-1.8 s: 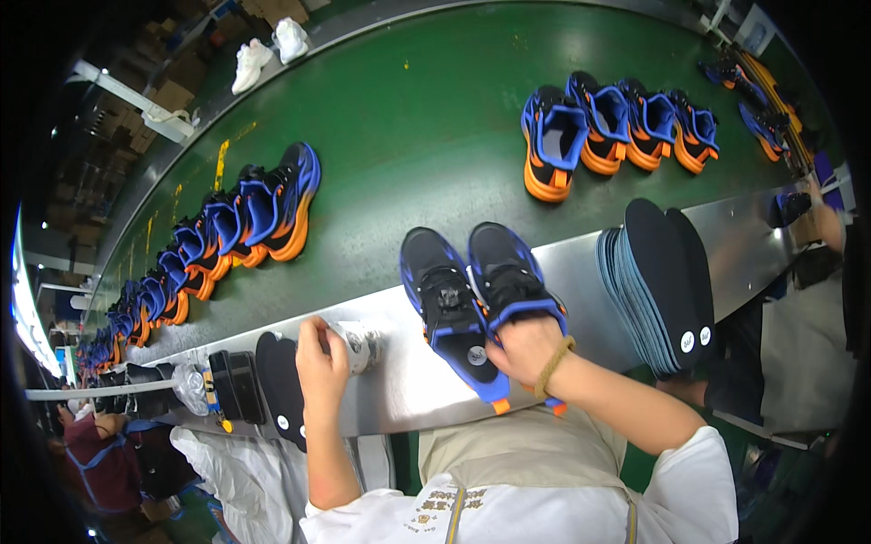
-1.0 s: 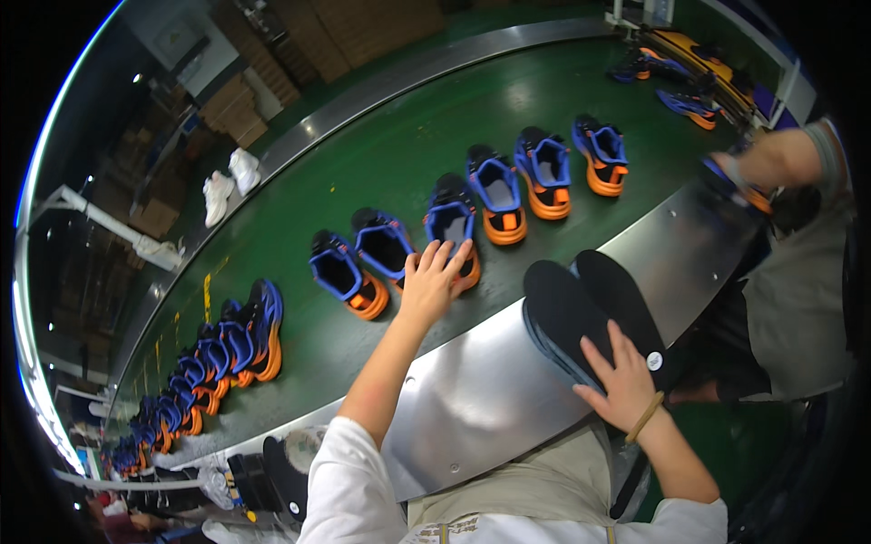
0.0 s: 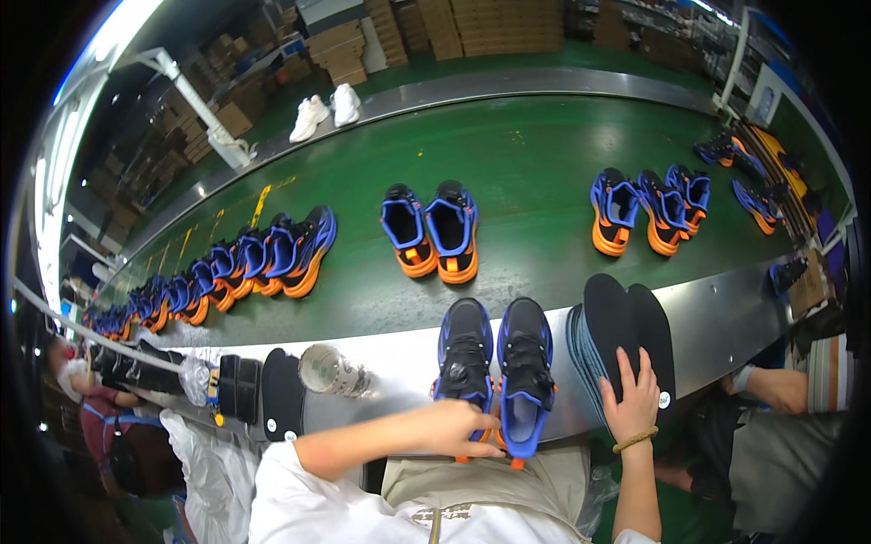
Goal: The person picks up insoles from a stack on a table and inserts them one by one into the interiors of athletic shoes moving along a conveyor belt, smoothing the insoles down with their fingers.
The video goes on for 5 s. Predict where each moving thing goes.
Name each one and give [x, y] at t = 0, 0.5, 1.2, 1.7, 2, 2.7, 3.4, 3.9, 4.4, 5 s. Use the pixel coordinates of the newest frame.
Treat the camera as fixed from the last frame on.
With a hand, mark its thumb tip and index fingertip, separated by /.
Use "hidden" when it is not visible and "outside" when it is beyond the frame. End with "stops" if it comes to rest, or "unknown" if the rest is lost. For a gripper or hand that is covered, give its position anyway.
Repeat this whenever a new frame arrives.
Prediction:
black, blue and orange sneaker: [453, 231] [453, 231] [454, 233] [450, 250] stops
black, blue and orange sneaker: [464, 370] [487, 386] [487, 386] [487, 386] [497, 372] [532, 382] [541, 380] [557, 393] stops
black, blue and orange sneaker: [525, 377] [601, 358] stops
black insole with white sticker: [614, 333] [614, 333] [614, 333] [614, 333] [651, 326] [548, 403] [557, 399] [562, 407] [563, 395] hidden
left hand: [489, 451]/[495, 431] [405, 204]/[407, 192] [457, 202]/[458, 197] [471, 361]/[504, 305] [508, 366]/[477, 334] [535, 334]/[528, 342] [545, 355]/[540, 349] [552, 369]/[549, 364] [555, 363]/[553, 367] [561, 361]/[557, 366]
right hand: [606, 383]/[623, 350] [621, 387]/[635, 355] [627, 385]/[641, 353] [629, 381]/[644, 344] [675, 359]/[689, 328] [570, 443]/[575, 440] [562, 426]/[575, 410] [577, 454]/[585, 420] [562, 425]/[564, 416] [559, 417]/[561, 414]

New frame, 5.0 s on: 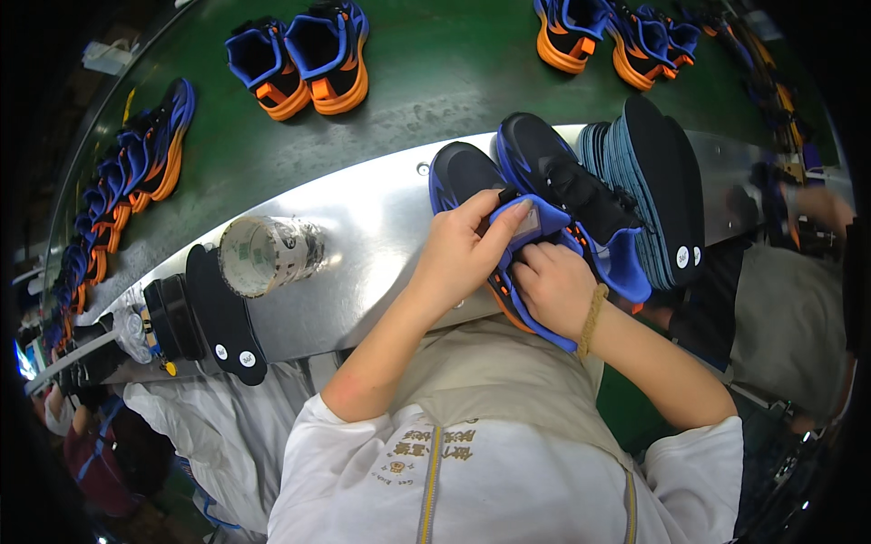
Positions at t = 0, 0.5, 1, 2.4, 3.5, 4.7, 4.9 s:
black, blue and orange sneaker: [499, 237] [500, 233] [494, 228] [463, 229] [476, 194] stops
black, blue and orange sneaker: [574, 201] [574, 201] [574, 201] [574, 201] [592, 209] [592, 215] [596, 215]
black insole with white sticker: [686, 190] [686, 190] [686, 190] [695, 178] [630, 236] [609, 233] [610, 232]
left hand: [524, 211]/[515, 217] [519, 212]/[513, 203] [516, 237]/[523, 207] [471, 161]/[471, 173] [628, 179]/[613, 165] [640, 183]/[625, 171] [642, 175]/[637, 146]
right hand: [520, 283]/[521, 277] [528, 289]/[528, 274] [531, 338]/[539, 299] [702, 231]/[709, 209] [634, 284]/[647, 261] [617, 274]/[609, 255] [618, 269]/[608, 256]

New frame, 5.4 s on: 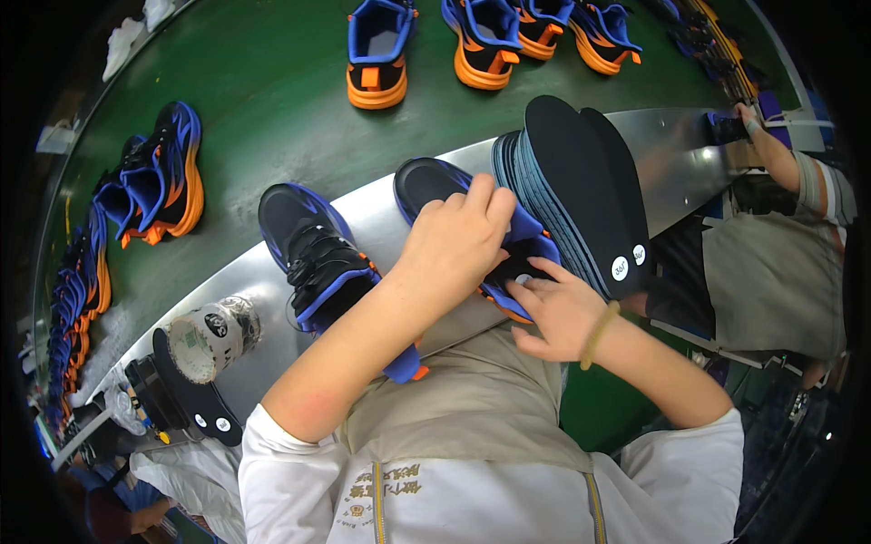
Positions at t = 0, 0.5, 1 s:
black, blue and orange sneaker: [483, 238] [495, 252] [475, 243]
left hand: [497, 251]/[498, 209] [474, 248]/[475, 228] [472, 238]/[460, 214]
right hand: [525, 333]/[528, 298] [558, 343]/[563, 343] [506, 305]/[515, 296]

